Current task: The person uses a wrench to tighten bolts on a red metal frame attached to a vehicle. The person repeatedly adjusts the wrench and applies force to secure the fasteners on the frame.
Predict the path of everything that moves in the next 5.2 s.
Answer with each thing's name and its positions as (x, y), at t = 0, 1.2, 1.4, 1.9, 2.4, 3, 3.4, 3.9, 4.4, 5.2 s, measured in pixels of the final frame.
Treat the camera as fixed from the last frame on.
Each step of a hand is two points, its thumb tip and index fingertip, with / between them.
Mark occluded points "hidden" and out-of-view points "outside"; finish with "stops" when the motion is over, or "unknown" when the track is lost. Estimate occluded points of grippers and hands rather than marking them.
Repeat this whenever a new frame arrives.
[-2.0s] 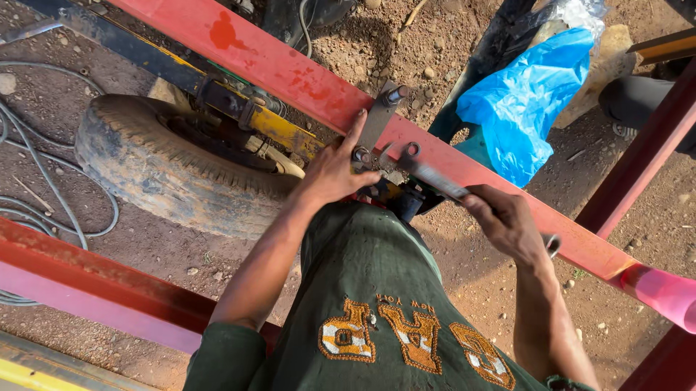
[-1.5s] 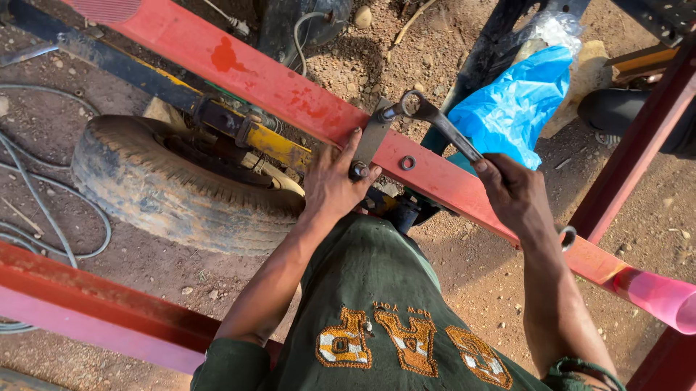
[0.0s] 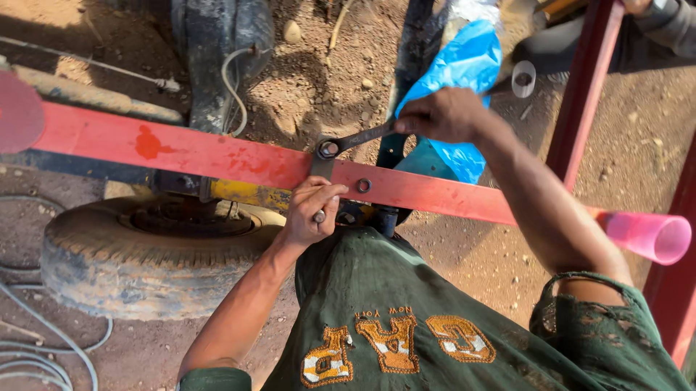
long double-ended ring wrench: (426, 117) (438, 119) (430, 89) (441, 160) (387, 234) (445, 142) (419, 76) (429, 173) (400, 231) (414, 68)
steel hex nut: (327, 150) (336, 157) (338, 156) (338, 154) (328, 160) (330, 165) (332, 160) (329, 159) (321, 163) (329, 157)
left hand: (335, 194)/(344, 189) (337, 202)/(322, 163) (338, 202)/(324, 162) (342, 198)/(346, 195) (346, 216)/(328, 187) (344, 203)/(335, 189) (333, 206)/(318, 166) (330, 201)/(309, 162) (332, 208)/(299, 165) (327, 200)/(321, 169)
right hand: (398, 130)/(400, 122) (401, 134)/(408, 123) (393, 114)/(403, 104) (416, 162)/(416, 157) (379, 229)/(376, 227) (412, 151)/(420, 142) (384, 103)/(389, 93) (405, 172)/(399, 164) (390, 226)/(387, 217) (380, 101)/(385, 87)

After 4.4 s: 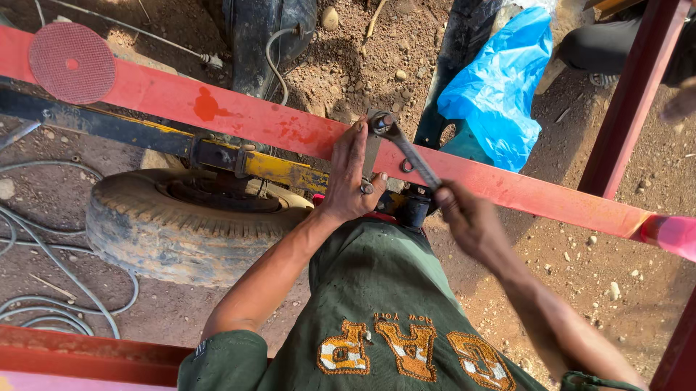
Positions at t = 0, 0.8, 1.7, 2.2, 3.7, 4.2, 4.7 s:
long double-ended ring wrench: (447, 202) (475, 41) (405, 208) (453, 182) (403, 203) (405, 200) (412, 195)
steel hex nut: (381, 124) (383, 125) (376, 117) (372, 122) (381, 115) (364, 115) (363, 118)
left hand: (383, 172)/(361, 123) (380, 164)/(378, 132) (390, 169)/(360, 117) (385, 181)/(356, 115) (394, 180)/(373, 107) (347, 147)/(355, 97) (340, 140)/(348, 92)
right hand: (439, 195)/(433, 189) (438, 72)/(442, 62) (400, 199)/(390, 194) (433, 169)/(431, 175) (398, 195)/(388, 188) (398, 185)/(388, 186) (414, 191)/(404, 196)

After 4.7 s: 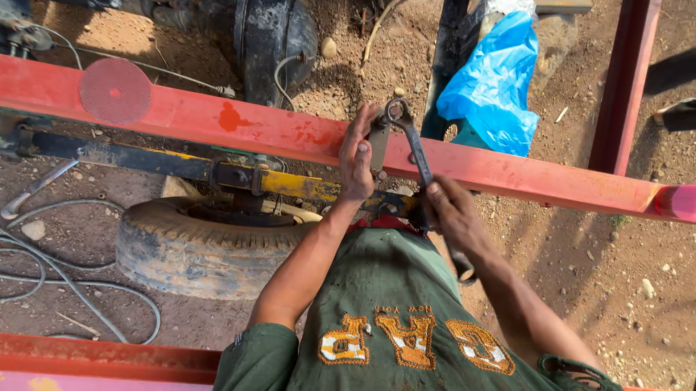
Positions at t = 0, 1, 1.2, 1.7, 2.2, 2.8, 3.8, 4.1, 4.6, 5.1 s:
long double-ended ring wrench: (431, 191) (483, 64) (483, 81) (455, 180) (412, 206) (491, 119) (447, 188) (413, 201) (497, 120) (492, 76)
steel hex nut: (381, 123) (389, 120) (389, 118) (392, 120) (392, 121) (390, 120) (392, 114) (391, 108) (391, 124) (396, 115)
left hand: (363, 143)/(365, 102) (381, 148)/(379, 110) (383, 148)/(382, 110) (387, 151)/(388, 109) (375, 146)/(371, 104) (378, 142)/(381, 110) (376, 141)/(381, 110) (376, 141)/(379, 107) (375, 142)/(381, 110) (381, 138)/(387, 112)
right hand: (433, 187)/(424, 193) (450, 79)/(450, 74) (450, 94)/(452, 90) (436, 173)/(432, 174) (409, 187)/(403, 195) (455, 118)/(465, 124) (439, 185)/(430, 188) (412, 192)/(398, 194) (458, 124)/(480, 130) (453, 94)/(453, 92)

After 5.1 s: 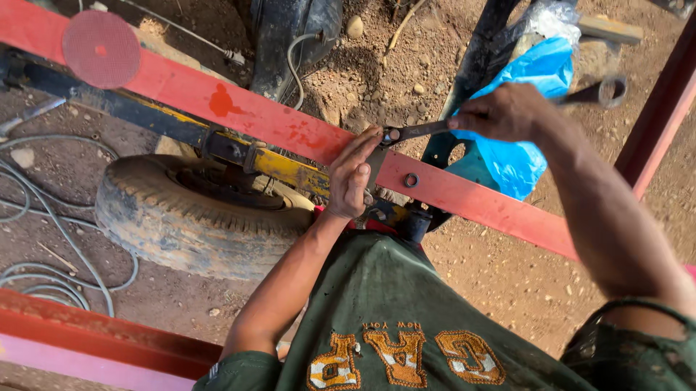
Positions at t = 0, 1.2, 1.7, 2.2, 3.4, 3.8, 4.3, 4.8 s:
long double-ended ring wrench: (498, 116) (467, 203) (496, 102) (496, 115) (467, 207) (488, 227) (471, 141) (425, 256)
steel hex nut: (389, 136) (380, 153) (387, 139) (387, 139) (380, 152) stops
steel hex nut: (367, 199) (367, 199) (367, 199) (367, 199) (367, 199) (375, 194) (367, 187) (369, 183)
left hand: (364, 165)/(378, 134) (361, 172)/(370, 132) (360, 167)/(374, 135) (361, 166)/(375, 131) (327, 148)/(347, 117) (353, 183)/(376, 151) (343, 177)/(351, 147) (351, 160)/(376, 134)
right hand: (453, 126)/(455, 122) (442, 186)/(442, 190) (453, 117)/(459, 112) (458, 127)/(465, 122) (470, 212)/(456, 219) (452, 220)/(458, 218) (429, 164)/(435, 158) (412, 255)/(405, 249)

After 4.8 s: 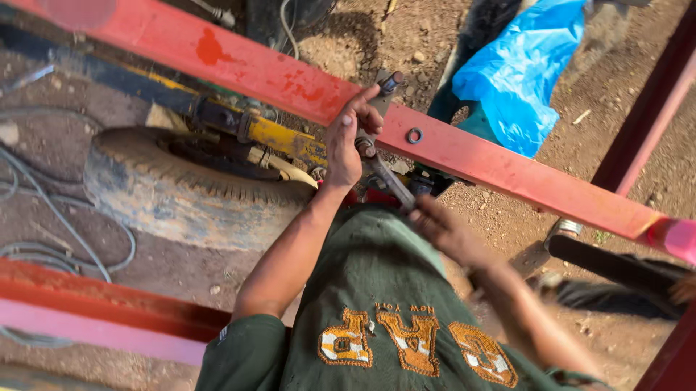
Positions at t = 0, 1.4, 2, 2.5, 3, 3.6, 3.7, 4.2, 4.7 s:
long double-ended ring wrench: (424, 219) (469, 160) (448, 230) (461, 94) (454, 111) (440, 226) (432, 244) (439, 239) (458, 117)
left hand: (346, 113)/(372, 87) (350, 124)/(367, 91) (363, 147)/(402, 122) (329, 139)/(344, 97) (338, 139)/(339, 100) (356, 141)/(386, 121) (364, 146)/(394, 130) (368, 153)/(396, 138) (355, 147)/(365, 119)
right hand: (411, 218)/(403, 213) (438, 159)/(441, 154) (425, 218)/(426, 213) (414, 122)/(430, 116) (418, 129)/(433, 122) (416, 215)/(418, 209) (406, 229)/(404, 220) (414, 223)/(415, 224) (413, 142)/(436, 137)

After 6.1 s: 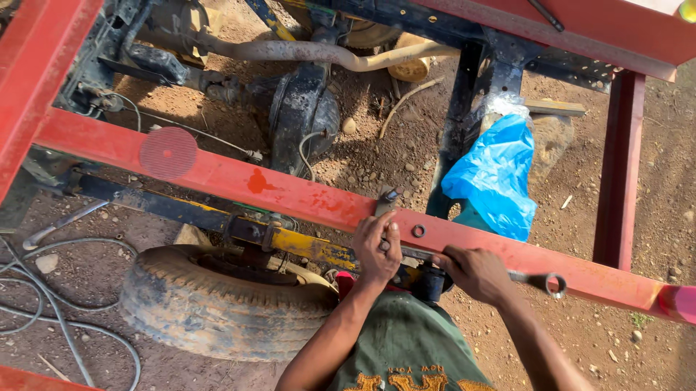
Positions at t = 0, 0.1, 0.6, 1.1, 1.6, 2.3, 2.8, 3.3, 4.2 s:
long double-ended ring wrench: (470, 267) (467, 274) (465, 294) (449, 314) (449, 201) (454, 182) (472, 247) (472, 259) (424, 325)
left hand: (393, 223)/(393, 211) (393, 222)/(394, 211) (399, 231)/(408, 223) (411, 242)/(416, 232) (357, 219)/(376, 207) (389, 219)/(387, 204) (388, 212)/(392, 209) (394, 216)/(397, 207) (410, 232)/(397, 244)
right hand: (437, 260)/(445, 260) (436, 264)/(442, 264) (435, 279)/(439, 278) (430, 293)/(432, 302) (422, 216)/(431, 210) (419, 206)/(438, 196) (436, 242)/(450, 244) (459, 259)/(465, 270) (422, 318)/(409, 320)

